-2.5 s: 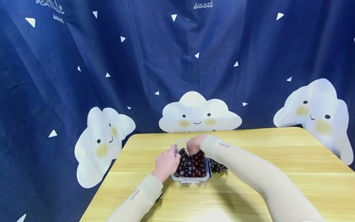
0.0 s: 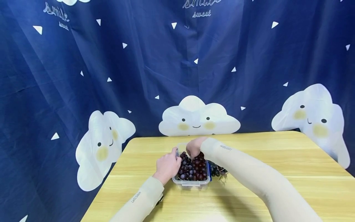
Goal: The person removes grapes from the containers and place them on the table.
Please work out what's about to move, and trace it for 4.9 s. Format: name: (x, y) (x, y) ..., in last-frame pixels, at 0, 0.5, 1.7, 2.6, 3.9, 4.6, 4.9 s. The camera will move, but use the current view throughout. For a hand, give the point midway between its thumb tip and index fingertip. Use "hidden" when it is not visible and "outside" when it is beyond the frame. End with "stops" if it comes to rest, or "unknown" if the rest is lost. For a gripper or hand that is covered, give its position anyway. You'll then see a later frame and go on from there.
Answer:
bunch of red grapes: (199, 167) (199, 166) (199, 166) (199, 164) (205, 154) (224, 151) (232, 153)
right hand: (192, 159) (190, 157) (188, 152) (188, 149) (196, 136) (214, 134) (223, 136)

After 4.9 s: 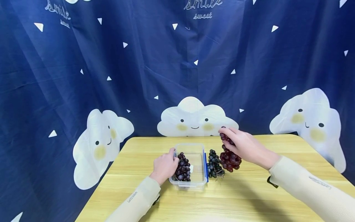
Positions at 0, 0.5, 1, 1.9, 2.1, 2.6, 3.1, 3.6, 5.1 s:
bunch of red grapes: (230, 155) (238, 159) (242, 164) (240, 161) stops
right hand: (221, 138) (229, 142) (234, 146) (232, 142) (231, 141) (229, 141) (228, 142) (227, 143) (230, 148)

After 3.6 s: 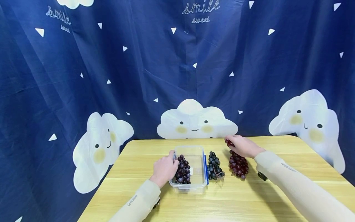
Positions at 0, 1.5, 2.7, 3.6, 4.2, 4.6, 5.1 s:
right hand: (227, 145) (229, 149) (232, 158) (229, 157) (227, 162) (227, 160) (232, 152)

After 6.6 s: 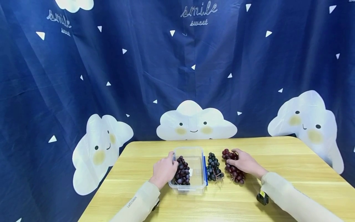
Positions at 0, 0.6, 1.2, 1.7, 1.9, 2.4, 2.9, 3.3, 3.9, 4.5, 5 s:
right hand: (229, 156) (229, 156) (228, 155) (228, 154) (227, 152) (220, 150) (211, 151) (202, 151) (190, 154) (184, 157) (181, 157)

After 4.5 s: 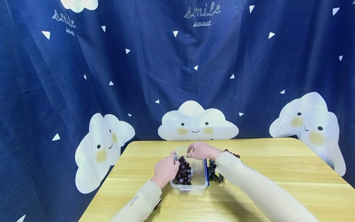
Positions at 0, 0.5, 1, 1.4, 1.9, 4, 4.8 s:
right hand: (186, 156) (183, 156) (180, 157) (180, 159) (179, 161) (179, 164) (181, 166)

